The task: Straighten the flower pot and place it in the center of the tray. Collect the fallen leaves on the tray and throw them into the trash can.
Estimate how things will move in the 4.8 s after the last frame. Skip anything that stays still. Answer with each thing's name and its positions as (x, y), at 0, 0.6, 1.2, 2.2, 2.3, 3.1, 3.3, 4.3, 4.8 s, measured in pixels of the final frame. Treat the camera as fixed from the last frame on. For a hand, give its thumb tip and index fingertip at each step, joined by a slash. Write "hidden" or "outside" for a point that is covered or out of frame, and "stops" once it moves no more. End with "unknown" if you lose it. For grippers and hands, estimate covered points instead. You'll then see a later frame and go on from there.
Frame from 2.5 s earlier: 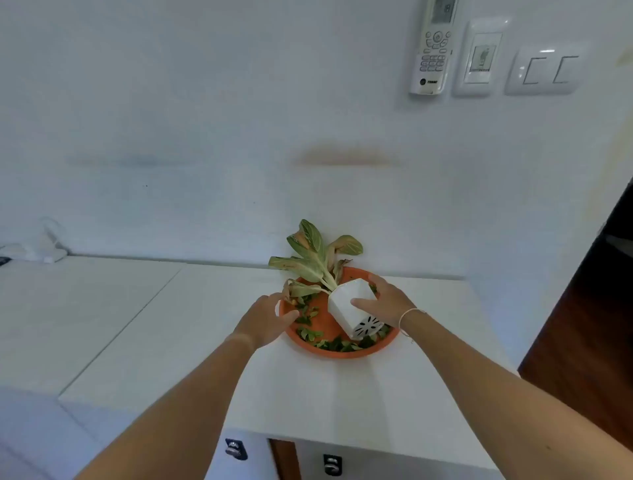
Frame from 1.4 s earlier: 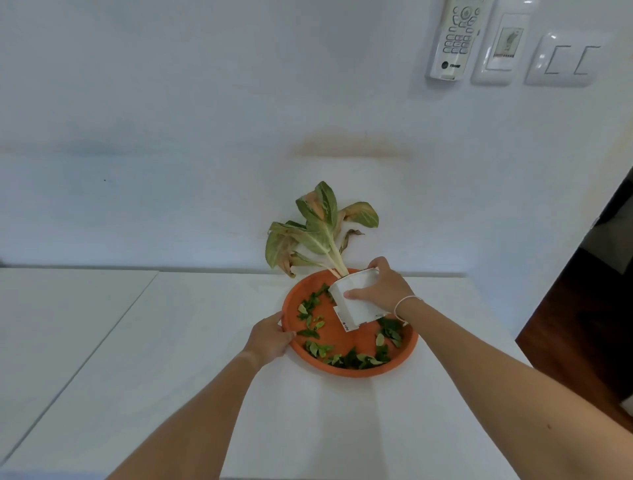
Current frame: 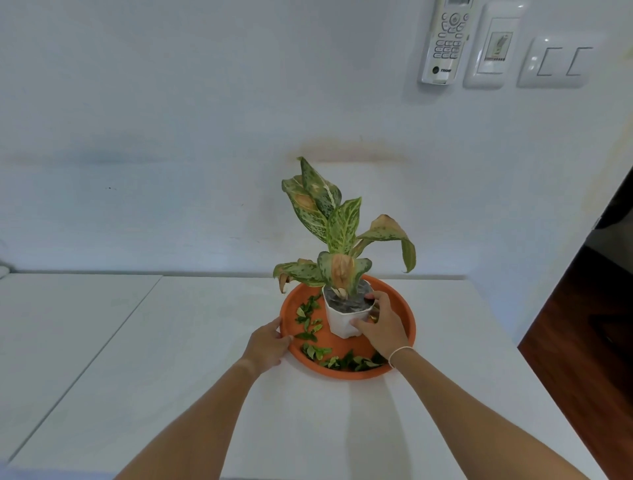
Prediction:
handful of fallen green leaves: (315, 350) (315, 350) (315, 350) (315, 350) (315, 350) (325, 355) (325, 352) (322, 333) (314, 318)
handful of fallen green leaves: (362, 363) (362, 363) (362, 363) (362, 363) (362, 363) (366, 354) (367, 350) (385, 344) (391, 344)
left hand: (291, 334)/(279, 314) (294, 337)/(282, 317) (294, 337)/(282, 317) (295, 336)/(286, 318) (299, 337)/(287, 314) (331, 354)/(323, 327) (326, 355)/(324, 353) (312, 331)/(332, 333) (306, 314)/(310, 324)
right hand: (353, 322)/(364, 297) (344, 318)/(363, 276) (340, 315)/(366, 282) (346, 321)/(371, 282) (349, 331)/(375, 288) (360, 363)/(373, 328) (362, 361)/(368, 344) (381, 342)/(380, 332) (380, 321)/(387, 333)

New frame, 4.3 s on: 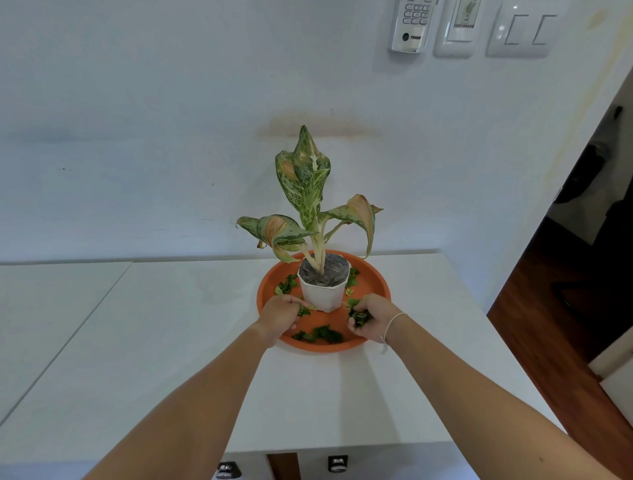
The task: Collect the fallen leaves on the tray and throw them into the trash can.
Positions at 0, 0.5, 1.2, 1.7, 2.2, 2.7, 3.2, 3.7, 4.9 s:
handful of fallen green leaves: (300, 311) (291, 296) (295, 308) (307, 326) (305, 321) (303, 310) (295, 301) (303, 330) (277, 318)
handful of fallen green leaves: (361, 317) (366, 316) (348, 309) (330, 329) (339, 328) (355, 316) (352, 322) (331, 325) (311, 325)
left hand: (289, 308)/(309, 309) (283, 292)/(286, 301) (295, 298)/(298, 315) (309, 332)/(307, 326) (296, 317)/(301, 325) (301, 303)/(297, 324) (288, 300)/(292, 317) (300, 319)/(294, 329) (273, 315)/(276, 324)
right hand: (357, 315)/(356, 306) (356, 295)/(362, 306) (336, 308)/(345, 323) (329, 332)/(334, 321) (343, 320)/(348, 323) (352, 303)/(355, 312) (344, 318)/(343, 320) (323, 334)/(332, 330) (307, 330)/(313, 318)

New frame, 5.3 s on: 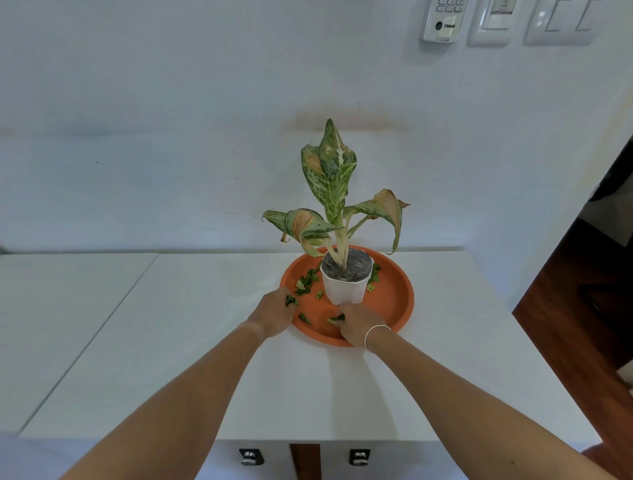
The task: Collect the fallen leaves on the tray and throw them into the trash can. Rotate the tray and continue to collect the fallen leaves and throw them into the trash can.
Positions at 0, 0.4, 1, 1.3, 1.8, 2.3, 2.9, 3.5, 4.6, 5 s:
handful of fallen green leaves: (290, 301) (297, 298) hidden hidden hidden hidden hidden outside outside outside
handful of fallen green leaves: (337, 319) (356, 316) (363, 315) (362, 319) (371, 323) (464, 368) outside outside outside outside
left hand: (291, 300)/(294, 305) (296, 297)/(300, 304) (313, 317)/(299, 318) (305, 311)/(303, 311) (319, 296)/(316, 319) (416, 313)/(404, 330) outside outside outside outside
right hand: (338, 316)/(339, 317) (349, 307)/(344, 308) (348, 294)/(352, 312) (352, 307)/(352, 315) (364, 302)/(365, 317) (467, 336)/(466, 361) outside outside outside outside

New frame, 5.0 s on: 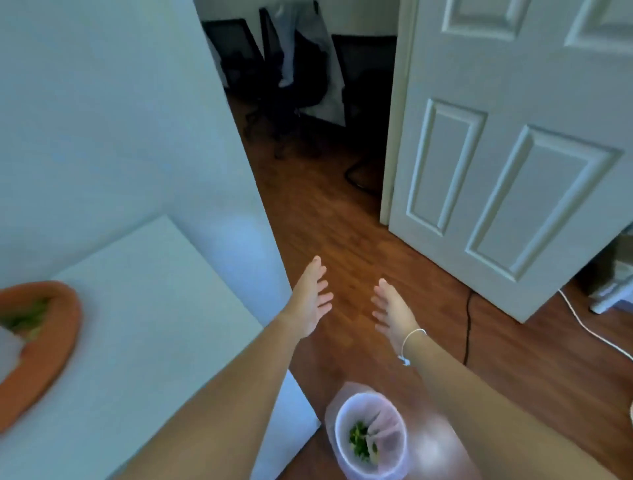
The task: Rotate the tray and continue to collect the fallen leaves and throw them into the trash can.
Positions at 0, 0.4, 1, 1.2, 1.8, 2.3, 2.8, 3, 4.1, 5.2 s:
white flower pot with plant: (7, 353) (7, 353) (7, 353) outside (5, 346) outside outside outside outside outside
round orange tray: (30, 346) (30, 346) (13, 364) (15, 366) (29, 366) (3, 367) (0, 388) outside outside outside
handful of fallen green leaves: (27, 317) (27, 317) (27, 317) (28, 317) (70, 316) (64, 334) (70, 367) (59, 372) (24, 412) (9, 405)
handful of fallen green leaves: outside outside outside outside outside (47, 319) (55, 339) (49, 336) (62, 345) (58, 344)
left hand: (319, 257)/(325, 268) (81, 287)/(116, 287) outside outside outside outside outside outside outside outside
right hand: (380, 280)/(375, 287) (208, 262)/(218, 263) (35, 357)/(80, 330) (52, 350)/(37, 357) (80, 326)/(78, 330) (37, 365)/(39, 373) (57, 354)/(50, 361) (52, 369)/(41, 376) (57, 371)/(44, 377) (30, 358)/(25, 326)

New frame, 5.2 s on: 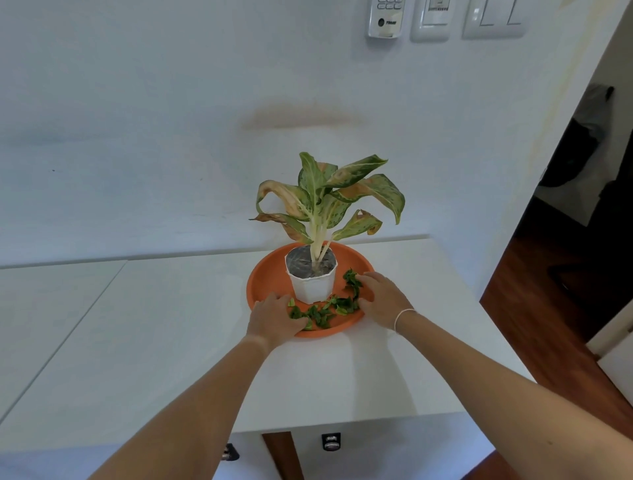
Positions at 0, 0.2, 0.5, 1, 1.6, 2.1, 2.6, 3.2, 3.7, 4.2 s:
handful of fallen green leaves: (310, 315) (311, 314) (311, 315) (310, 315) (314, 314) (319, 315) (320, 318) (311, 311) (293, 304) (289, 315)
handful of fallen green leaves: (347, 295) (348, 296) (343, 305) (342, 307) (340, 305) (343, 307) (337, 306) (337, 302) (352, 294) (368, 293)
left hand: (309, 315)/(293, 297) (314, 318)/(295, 298) (315, 320)/(303, 307) (304, 316)/(303, 308) (321, 316)/(316, 302) (325, 321)/(323, 297) (316, 319)/(322, 310) (300, 308)/(309, 304) (295, 302)/(298, 298) (292, 300)/(295, 299)
right hand: (359, 299)/(356, 276) (359, 293)/(347, 270) (348, 284)/(334, 271) (343, 284)/(337, 282) (351, 288)/(360, 296) (341, 284)/(347, 280) (332, 318)/(330, 300) (336, 301)/(340, 305) (355, 294)/(342, 287) (357, 273)/(363, 283)

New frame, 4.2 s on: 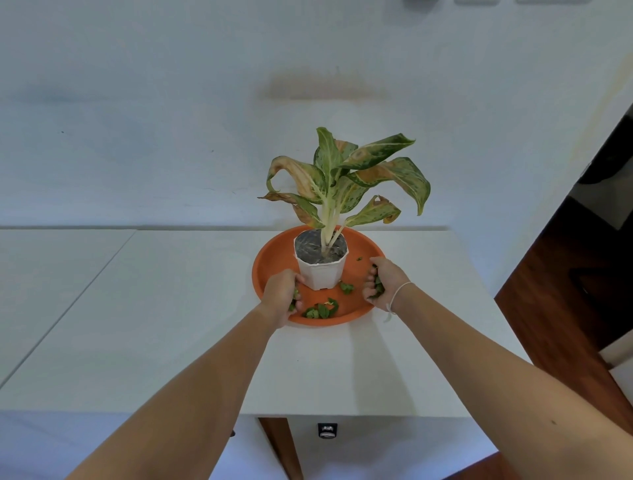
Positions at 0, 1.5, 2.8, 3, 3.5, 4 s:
handful of fallen green leaves: (294, 300) (326, 304) hidden hidden (311, 307) (318, 301)
handful of fallen green leaves: (378, 284) hidden (376, 300) hidden hidden hidden
left hand: (297, 285)/(301, 285) (334, 307)/(315, 299) (301, 274)/(298, 294) (298, 278)/(301, 296) (311, 303)/(303, 309) (319, 303)/(322, 292)
right hand: (368, 262)/(374, 274) (338, 282)/(357, 289) (357, 279)/(360, 288) (355, 280)/(360, 293) (361, 281)/(359, 289) (340, 289)/(344, 292)

